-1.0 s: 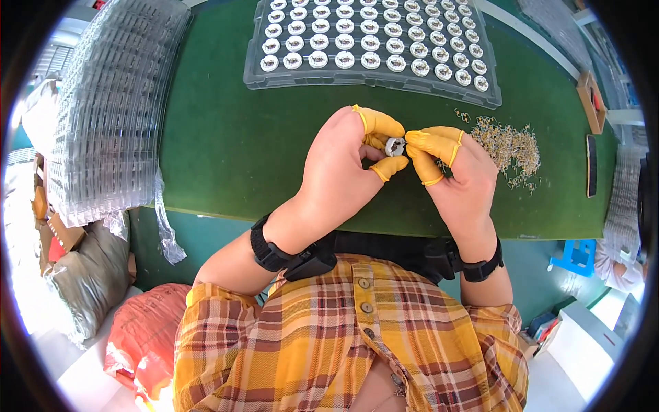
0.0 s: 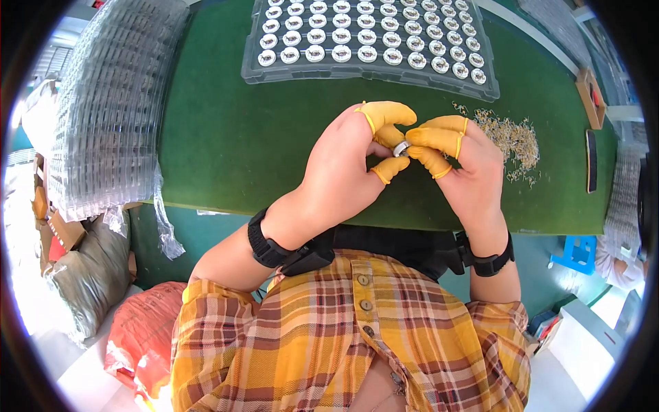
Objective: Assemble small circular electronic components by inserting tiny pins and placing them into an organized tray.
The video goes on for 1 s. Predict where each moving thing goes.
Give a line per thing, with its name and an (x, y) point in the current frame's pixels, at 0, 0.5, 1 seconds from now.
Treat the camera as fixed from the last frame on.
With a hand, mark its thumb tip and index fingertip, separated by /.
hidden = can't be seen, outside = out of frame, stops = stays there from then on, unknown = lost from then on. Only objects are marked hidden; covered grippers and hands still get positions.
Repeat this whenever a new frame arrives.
small round white component: (402, 149) (401, 128) hidden
left hand: (397, 159)/(403, 116) (400, 140)/(403, 89) (369, 29)/(368, 6)
right hand: (417, 149)/(418, 134) (413, 139)/(414, 114) outside

